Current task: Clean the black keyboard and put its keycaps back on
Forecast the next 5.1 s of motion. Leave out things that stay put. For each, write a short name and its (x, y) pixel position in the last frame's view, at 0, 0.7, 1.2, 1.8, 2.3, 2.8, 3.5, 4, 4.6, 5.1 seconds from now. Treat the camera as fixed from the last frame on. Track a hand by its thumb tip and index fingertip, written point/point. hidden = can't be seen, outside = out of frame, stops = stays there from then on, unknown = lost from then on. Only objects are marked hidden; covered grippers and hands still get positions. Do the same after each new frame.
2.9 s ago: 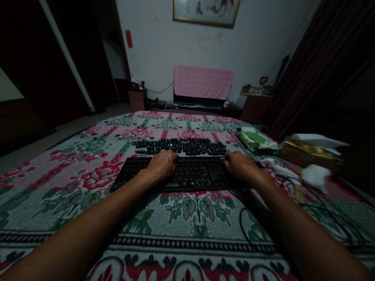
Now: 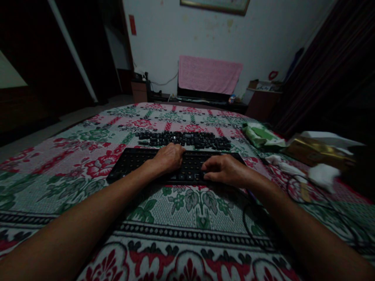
black keycap: (203, 173) (197, 177) (198, 177) (197, 177) (198, 177) (199, 177) (199, 178) (199, 178) (199, 178) (200, 174)
left hand: (181, 155)/(183, 155) (181, 156)/(183, 156) (188, 161)/(189, 162) (196, 176)/(192, 176) (196, 176)/(192, 176) (197, 176)/(192, 176) (198, 179)/(192, 177) (194, 180)/(194, 177) (193, 181)/(195, 177) (195, 174)/(193, 176)
right hand: (206, 176)/(203, 172) (200, 180)/(200, 178) (201, 181)/(199, 178) (202, 182)/(199, 179) (202, 181)/(199, 179) (205, 179)/(199, 178) (204, 180)/(199, 178) (205, 182)/(200, 179) (206, 181)/(202, 178) (205, 178)/(201, 175)

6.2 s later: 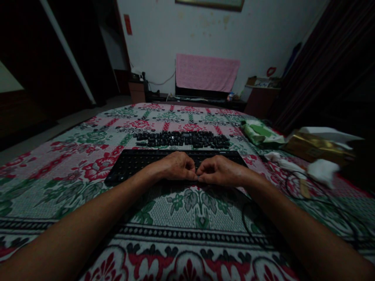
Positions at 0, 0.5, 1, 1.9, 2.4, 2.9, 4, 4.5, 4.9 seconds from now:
black keycap: (197, 176) (198, 177) (197, 178) (197, 170) (195, 168) (195, 166) (197, 165) (195, 167) (196, 171)
left hand: (196, 177)/(191, 176) (197, 178)/(192, 177) (194, 174)/(192, 176) (193, 172)/(190, 176) (192, 172)/(191, 173) (193, 168)/(189, 171) (195, 166)/(190, 169) (194, 168)/(190, 171) (195, 170)/(191, 175)
right hand: (202, 180)/(199, 179) (201, 180)/(199, 180) (203, 181)/(199, 179) (200, 173)/(198, 172) (198, 168)/(198, 166) (198, 169)/(194, 166) (197, 169)/(197, 164) (200, 169)/(191, 165) (201, 174)/(197, 171)

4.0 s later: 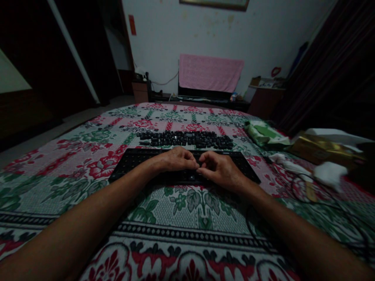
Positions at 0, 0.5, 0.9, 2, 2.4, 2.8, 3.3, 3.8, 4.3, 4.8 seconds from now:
black keyboard: (185, 166) (185, 166) (185, 166) (185, 166) (185, 166) (185, 166) (185, 166) (184, 167) (177, 166) (174, 166)
black keycap: (200, 165) (198, 167) (199, 171) (200, 178) (199, 179) (200, 177) (199, 177) (199, 177) (199, 177) hidden
left hand: (199, 166)/(193, 169) (197, 168)/(193, 171) (199, 170)/(194, 175) (198, 176)/(195, 176) (197, 176)/(194, 176) (196, 174)/(193, 176) (194, 162)/(193, 161) (189, 161)/(190, 154) stops
right hand: (200, 169)/(200, 164) (203, 170)/(195, 165) (204, 175)/(200, 171) (203, 181)/(202, 179) (204, 180)/(201, 181) (205, 178)/(203, 180) (219, 157)/(217, 159) (228, 158)/(228, 159) (214, 151)/(212, 152) (201, 145)/(199, 143)

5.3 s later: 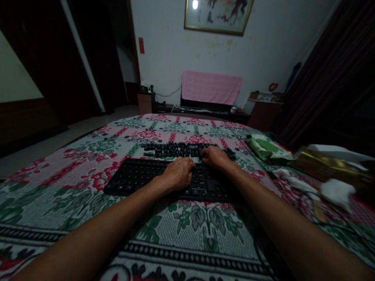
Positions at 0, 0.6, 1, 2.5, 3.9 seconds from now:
black keycap: hidden (202, 159) (204, 155) (206, 174) (206, 174)
right hand: (204, 159)/(201, 155) (203, 160)/(202, 158) (205, 159)/(204, 154) (210, 177)/(205, 173) (211, 178)/(206, 174)

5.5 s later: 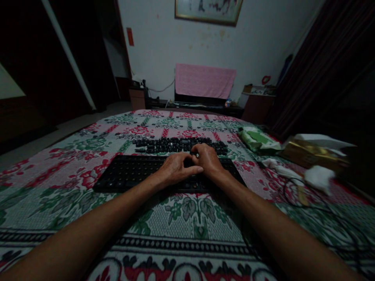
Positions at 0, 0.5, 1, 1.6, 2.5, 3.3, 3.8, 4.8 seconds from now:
black keycap: (194, 155) (190, 154) (193, 157) (199, 180) (195, 185) stops
left hand: (201, 169)/(197, 162) (190, 164)/(192, 163) (188, 165)/(191, 164) (188, 167)/(190, 170) (189, 172)/(190, 172) (195, 187)/(193, 176) (195, 185)/(193, 176) (195, 184)/(192, 176)
right hand: (195, 156)/(192, 152) (193, 155)/(190, 150) (199, 159)/(194, 153) (204, 183)/(197, 179) (202, 188)/(195, 185) (202, 185)/(196, 185) (201, 181)/(199, 186) (202, 188)/(197, 186)

